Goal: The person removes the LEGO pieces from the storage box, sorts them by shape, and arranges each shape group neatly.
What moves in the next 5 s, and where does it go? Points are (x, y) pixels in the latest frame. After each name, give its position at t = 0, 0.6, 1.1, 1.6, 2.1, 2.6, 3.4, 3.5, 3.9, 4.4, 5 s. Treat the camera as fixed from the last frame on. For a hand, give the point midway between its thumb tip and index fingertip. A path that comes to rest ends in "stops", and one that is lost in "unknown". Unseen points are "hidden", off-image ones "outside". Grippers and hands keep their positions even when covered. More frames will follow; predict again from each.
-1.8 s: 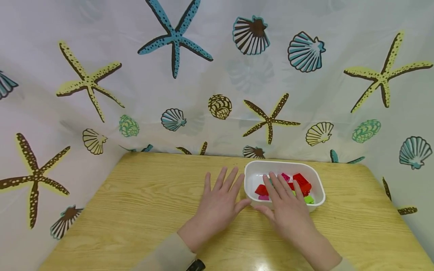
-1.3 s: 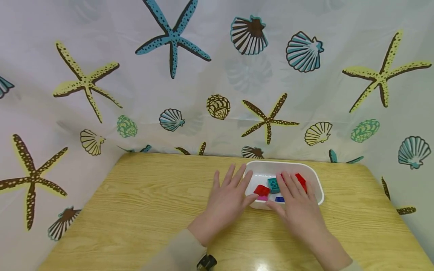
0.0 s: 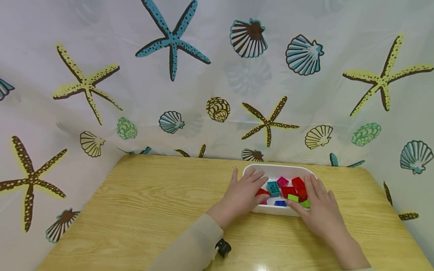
red square LEGO brick: (263, 193) (263, 193) (263, 193) (263, 194) (264, 193) (264, 193) (254, 177) (248, 175) (230, 171) (225, 179) (227, 185)
left hand: (252, 183) (251, 184) (248, 186) (247, 187) (247, 187) (247, 187) (239, 173) (235, 171) (219, 169) (214, 175) (216, 179)

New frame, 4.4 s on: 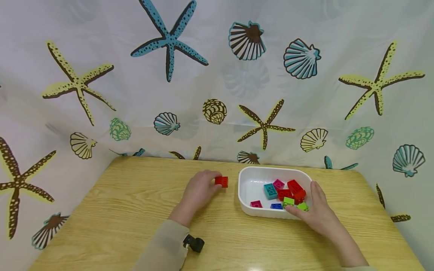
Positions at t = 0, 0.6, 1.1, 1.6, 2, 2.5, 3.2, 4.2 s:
left hand: (210, 177) (212, 182) (212, 183) (212, 183) (212, 183) (212, 183) (217, 174) (259, 180)

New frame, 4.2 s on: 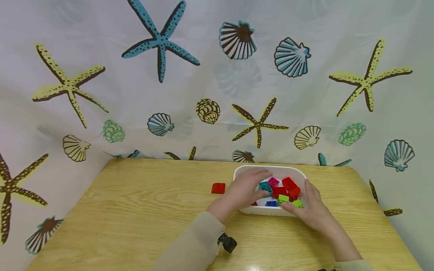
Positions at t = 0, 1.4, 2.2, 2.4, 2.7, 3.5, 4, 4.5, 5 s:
teal square LEGO brick: (265, 188) (266, 191) (265, 193) (265, 193) (265, 192) (264, 184) (258, 179) (247, 175) (238, 171)
left hand: (254, 179) (255, 186) (252, 187) (251, 188) (251, 188) (253, 179) (249, 174) (239, 169) (228, 166)

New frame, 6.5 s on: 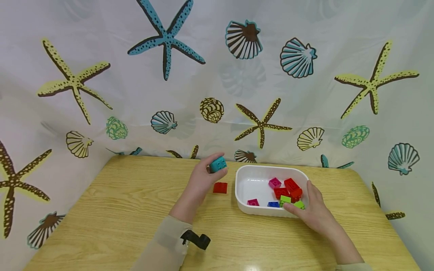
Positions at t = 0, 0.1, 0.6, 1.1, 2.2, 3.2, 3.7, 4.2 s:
teal square LEGO brick: (218, 164) (218, 164) (213, 162) (205, 168) (205, 184) stops
left hand: (214, 158) (213, 159) (207, 157) (199, 165) (198, 179) (197, 179) (200, 170) (228, 168)

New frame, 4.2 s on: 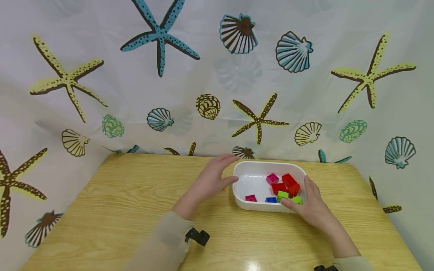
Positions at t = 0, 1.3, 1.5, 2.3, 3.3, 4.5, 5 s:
red square LEGO brick: (279, 188) (279, 188) (279, 188) (279, 187) (282, 191) (279, 189) (269, 180)
left hand: (225, 164) (264, 178) (265, 180) (264, 183) (264, 182) (263, 183) (253, 175)

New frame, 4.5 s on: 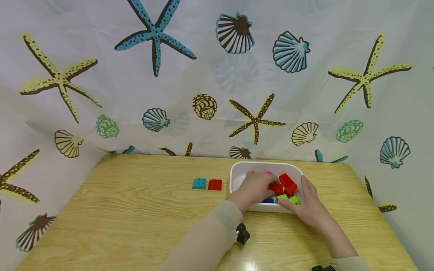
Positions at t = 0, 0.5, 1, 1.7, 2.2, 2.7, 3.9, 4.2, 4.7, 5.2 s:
red square LEGO brick: (276, 189) (266, 180) (239, 175) (205, 174) (191, 174) (184, 178) (183, 183) stops
left hand: (260, 184) (250, 176) (227, 171) (196, 171) (183, 170) (176, 173) (176, 177) (176, 177) (180, 169) (215, 163)

